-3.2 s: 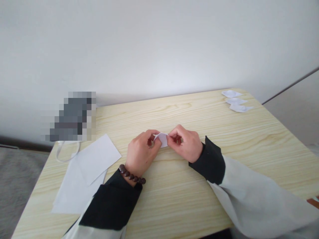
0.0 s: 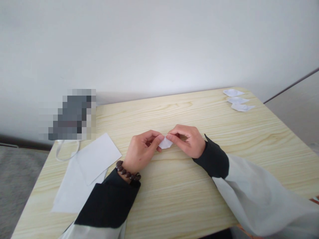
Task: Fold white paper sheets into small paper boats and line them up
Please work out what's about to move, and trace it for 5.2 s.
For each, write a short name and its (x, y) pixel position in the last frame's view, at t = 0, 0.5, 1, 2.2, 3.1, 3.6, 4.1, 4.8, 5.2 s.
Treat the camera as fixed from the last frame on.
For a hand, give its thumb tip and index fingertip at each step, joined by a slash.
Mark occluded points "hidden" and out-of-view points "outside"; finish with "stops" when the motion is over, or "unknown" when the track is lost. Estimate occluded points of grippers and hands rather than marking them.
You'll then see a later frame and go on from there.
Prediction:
white paper boat: (165, 142) (166, 142) (163, 140) (163, 129) (164, 135) stops
left hand: (165, 136)/(165, 141) (167, 139)/(166, 140) (168, 143)/(166, 145) (154, 127)/(152, 127) (162, 136)/(157, 136) (159, 132)/(157, 132) (163, 138)/(164, 137) (161, 137)/(163, 136) (161, 137)/(162, 134)
right hand: (167, 137)/(168, 141) (169, 137)/(169, 139) (168, 137)/(168, 139) (176, 126)/(177, 126) (168, 136)/(174, 134) (170, 134)/(170, 133) (169, 140)/(166, 134) (169, 137)/(168, 133) (171, 136)/(169, 134)

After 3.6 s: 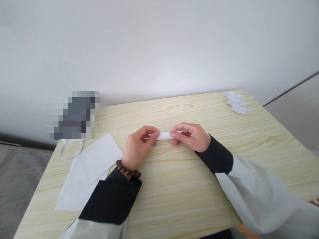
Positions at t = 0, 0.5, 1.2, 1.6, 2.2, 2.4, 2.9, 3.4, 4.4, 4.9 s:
left hand: (161, 133)/(159, 132) (164, 139)/(166, 137) (163, 138)/(165, 136) (162, 137)/(164, 135) (162, 137)/(163, 136) (163, 138)/(162, 137) (164, 139)/(166, 138) (164, 139)/(164, 139) (161, 140)/(165, 139) (161, 138)/(157, 140)
right hand: (171, 135)/(171, 134) (170, 141)/(168, 135) (170, 137)/(169, 134) (172, 136)/(170, 135) (172, 137)/(171, 137) (172, 137)/(171, 136) (171, 138)/(167, 138) (171, 139)/(168, 140) (174, 137)/(168, 139) (173, 136)/(172, 138)

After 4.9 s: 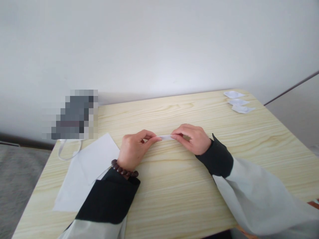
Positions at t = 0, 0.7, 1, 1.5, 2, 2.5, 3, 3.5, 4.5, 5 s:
left hand: (160, 138)/(156, 140) (161, 139)/(162, 135) (160, 138)/(161, 135) (159, 138)/(161, 136) (161, 142)/(164, 140) (163, 144)/(166, 140) (161, 143)/(164, 136) (160, 142)/(164, 138) (162, 141)/(163, 137) (160, 137)/(160, 134)
right hand: (172, 136)/(172, 138) (173, 139)/(170, 134) (175, 136)/(171, 133) (175, 138)/(172, 141) (173, 139)/(172, 141) (170, 141)/(168, 140) (168, 142)/(166, 139) (171, 143)/(167, 140) (170, 140)/(168, 138) (172, 136)/(170, 134)

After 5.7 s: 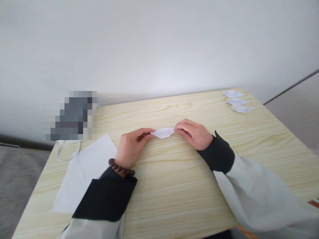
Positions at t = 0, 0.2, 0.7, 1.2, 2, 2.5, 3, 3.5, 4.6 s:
white paper boat: (163, 133) (164, 134) (164, 136) (164, 135) (164, 136) (163, 134) (164, 131) (169, 130) (247, 118)
left hand: (154, 135)/(155, 132) (155, 135)/(158, 133) (156, 136)/(157, 137) (155, 135)/(154, 128) (156, 137)/(156, 138) (154, 135)/(154, 132) (156, 136)/(157, 128) (158, 136)/(159, 127) unknown
right hand: (178, 130)/(174, 133) (176, 132)/(172, 134) (174, 134)/(172, 136) (173, 138)/(173, 132) (174, 135)/(172, 136) (174, 134)/(173, 128) (177, 128)/(175, 129) (181, 124)/(179, 126) (257, 117)/(261, 112)

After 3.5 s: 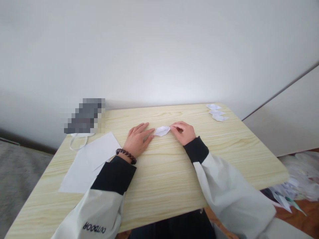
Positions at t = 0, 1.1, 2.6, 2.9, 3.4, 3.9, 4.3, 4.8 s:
white paper boat: (162, 131) (223, 125) stops
small white paper sheet: (101, 151) (101, 151) (103, 150) (118, 138) (119, 136) (154, 129) (157, 131) (159, 138)
stack of white paper sheets: (81, 173) (81, 173) (84, 164) (97, 152) (94, 150) (105, 144) stops
right hand: (172, 127)/(170, 129) (232, 125)/(236, 121) (161, 135)/(159, 131) (161, 136)/(159, 131) (161, 136)/(159, 131) (166, 125)/(165, 122) (166, 127)/(168, 133) (170, 131)/(159, 130)

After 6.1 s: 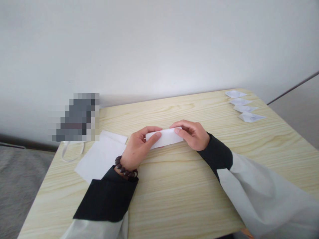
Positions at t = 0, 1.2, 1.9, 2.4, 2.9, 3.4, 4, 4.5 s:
small white paper sheet: (165, 137) (165, 138) (165, 138) (165, 138) (165, 139) (169, 143) (165, 142) (170, 144)
left hand: (162, 134)/(162, 131) (161, 132)/(161, 131) (160, 131)/(162, 132) (160, 131)/(162, 132) (161, 133)/(160, 133) (167, 138)/(167, 141) (163, 135)/(162, 139) (164, 136)/(163, 140)
right hand: (175, 131)/(170, 130) (173, 132)/(171, 129) (174, 132)/(170, 130) (174, 132)/(170, 130) (174, 132)/(171, 130) (170, 137)/(169, 139) (180, 133)/(182, 135) (178, 134)/(173, 135)

